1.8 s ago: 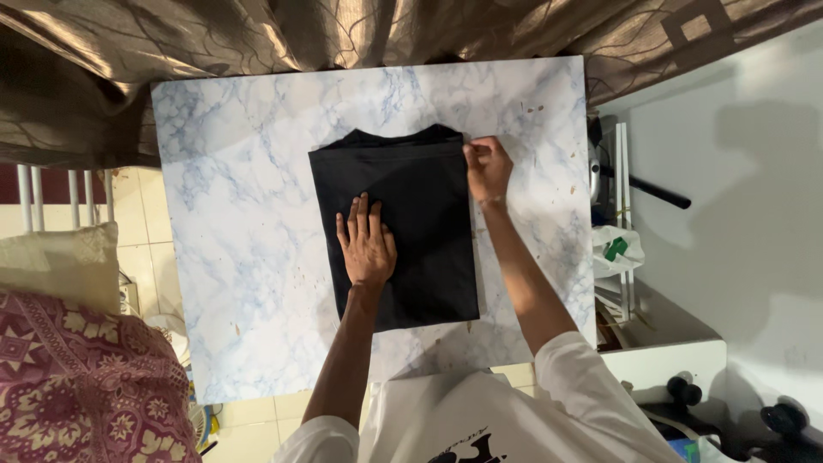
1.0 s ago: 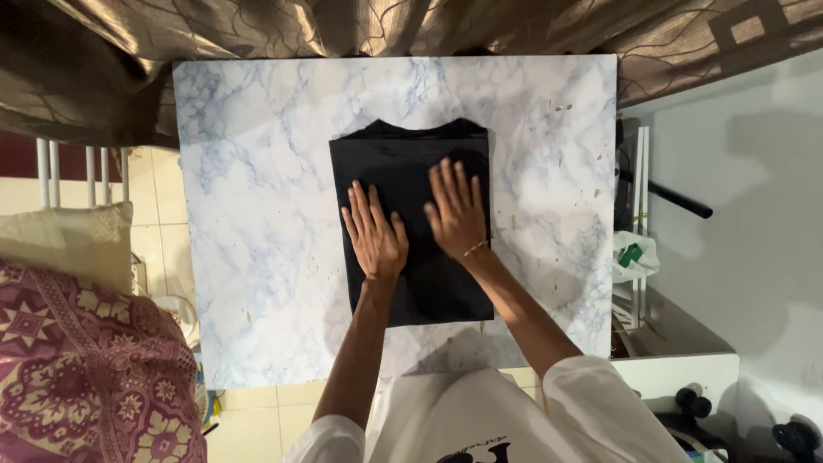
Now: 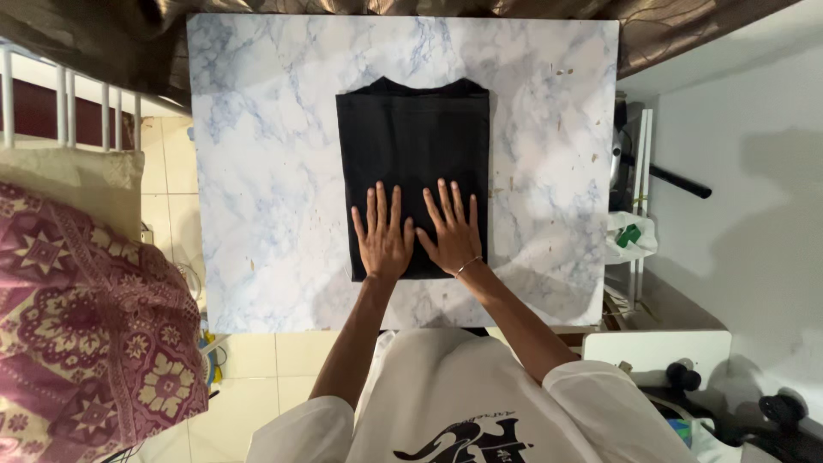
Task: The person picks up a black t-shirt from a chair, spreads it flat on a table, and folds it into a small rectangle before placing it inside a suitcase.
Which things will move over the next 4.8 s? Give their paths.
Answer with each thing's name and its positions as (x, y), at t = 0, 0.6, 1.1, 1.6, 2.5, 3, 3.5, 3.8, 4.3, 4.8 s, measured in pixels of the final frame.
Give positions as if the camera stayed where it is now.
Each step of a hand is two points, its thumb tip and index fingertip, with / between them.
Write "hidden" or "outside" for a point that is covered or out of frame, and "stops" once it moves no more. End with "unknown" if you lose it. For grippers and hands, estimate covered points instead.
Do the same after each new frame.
black t-shirt: (415, 179) (415, 179) (416, 184) (418, 182) (416, 203) (414, 223) (411, 233) (415, 208) (415, 197) (416, 194)
left hand: (410, 219)/(394, 188) (374, 278)/(348, 258) (364, 286)/(351, 275) (359, 285)/(350, 281) (352, 290)/(343, 282) (353, 321)/(356, 306) (346, 318)/(346, 307) (341, 224)/(332, 234) (352, 201)/(351, 212) (349, 187)/(350, 195)
right hand: (416, 229)/(427, 190) (462, 275)/(493, 241) (476, 277)/(486, 274) (482, 272)/(491, 269) (481, 293)/(492, 272) (475, 325)/(470, 312) (484, 317)/(487, 311) (493, 218)/(498, 229) (489, 189)/(484, 196) (495, 165)/(486, 171)

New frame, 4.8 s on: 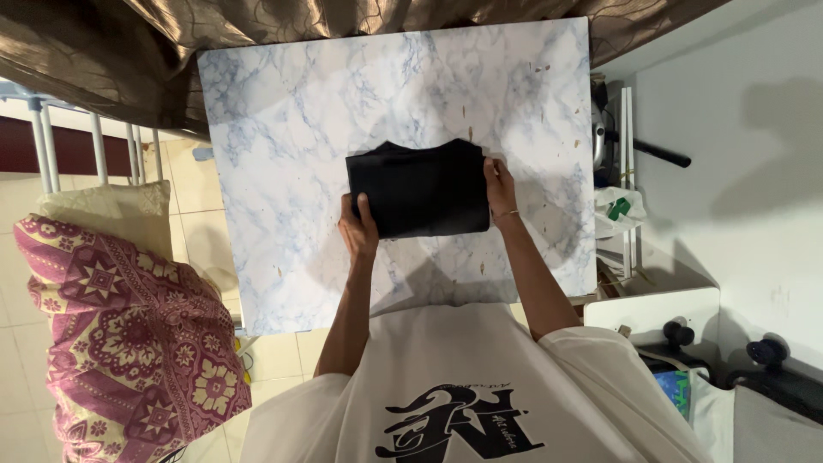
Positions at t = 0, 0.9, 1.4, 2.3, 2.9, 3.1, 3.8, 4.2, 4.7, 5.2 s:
left hand: (361, 193)/(362, 199) (361, 166)/(358, 174) (366, 138)/(359, 148) (385, 171)/(378, 144) (391, 203)/(373, 178) (397, 191)/(382, 164) (393, 169)/(375, 142) (385, 171)/(368, 145) (389, 178)/(378, 151) (427, 162)/(425, 139)
right hand: (488, 159)/(480, 164) (482, 175)/(479, 182) (477, 154)/(481, 176) (439, 184)/(447, 159) (419, 207)/(415, 179) (427, 197)/(427, 170) (443, 177)/(452, 147) (459, 173)/(474, 146) (464, 198)/(476, 172) (467, 233)/(462, 238)

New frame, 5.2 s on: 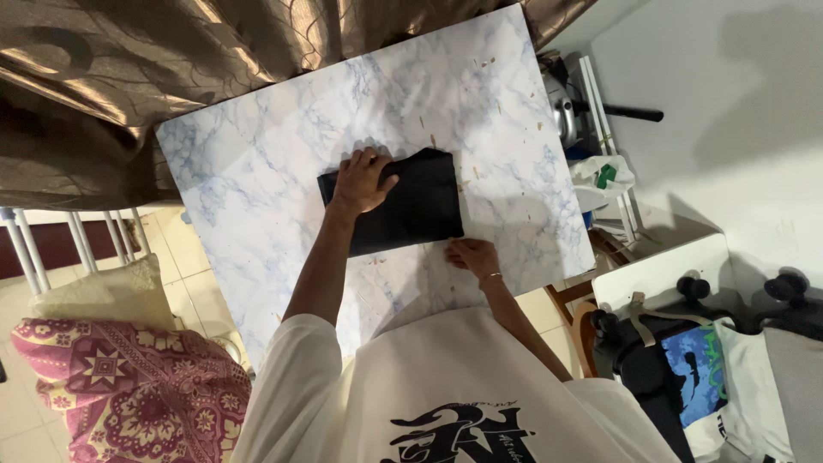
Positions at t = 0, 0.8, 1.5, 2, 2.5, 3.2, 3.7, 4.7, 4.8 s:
black t-shirt: (396, 206) (381, 228) (381, 232) (381, 246) (381, 250) (396, 235) (396, 219) (396, 205) (396, 204)
left hand: (394, 181)/(388, 159) (356, 242)/(344, 251) (409, 207)/(415, 201) (380, 205)/(373, 186) (348, 198)/(336, 203) (327, 208)/(330, 219) (323, 210)/(331, 217) (326, 198)/(332, 205) (324, 199)/(328, 202)
right hand: (453, 240)/(449, 245) (393, 175)/(401, 165) (424, 248)/(435, 241) (429, 239)/(431, 233) (440, 230)/(436, 229) (451, 204)/(452, 206) (456, 178)/(457, 189) (451, 174)/(462, 195) (453, 171)/(467, 194)

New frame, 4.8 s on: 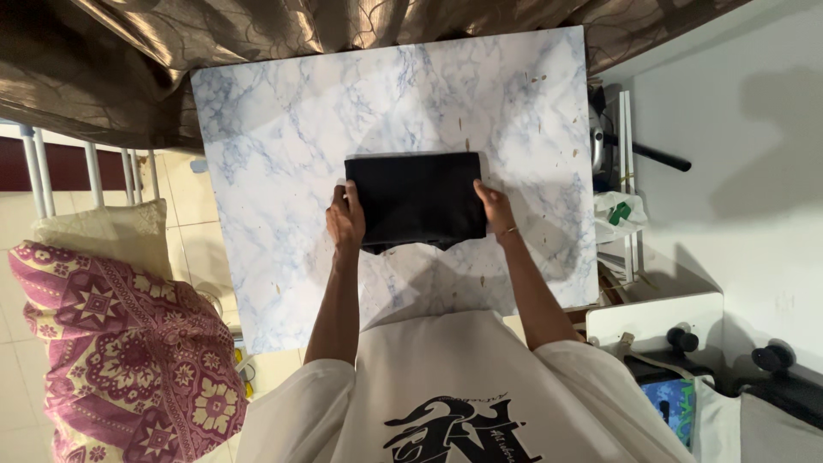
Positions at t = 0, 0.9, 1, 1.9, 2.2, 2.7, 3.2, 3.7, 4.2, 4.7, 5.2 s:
black t-shirt: (415, 201) (414, 212) (412, 216) (515, 258) (594, 311) (660, 423) outside outside outside (654, 458) (655, 456)
left hand: (347, 182)/(350, 186) (349, 201)/(350, 208) (345, 207)/(347, 214) (468, 221)/(463, 226) (574, 263)/(557, 263) (685, 386)/(657, 374) (714, 457)/(690, 439) outside/(706, 447) (697, 446)/(681, 429) (682, 433)/(668, 415) (685, 440)/(670, 405)
right hand: (479, 180)/(487, 205) (478, 192)/(479, 198) (480, 194)/(479, 197) (592, 264)/(575, 266) (667, 342)/(656, 332) outside/(674, 460) outside outside outside outside outside

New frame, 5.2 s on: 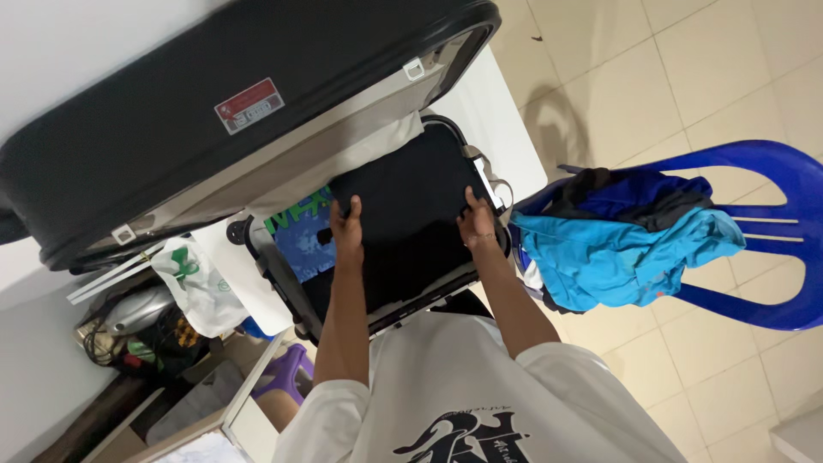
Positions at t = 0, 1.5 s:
left hand: (356, 197)/(335, 199) (386, 200)/(361, 174)
right hand: (467, 189)/(477, 195) (409, 176)/(404, 146)

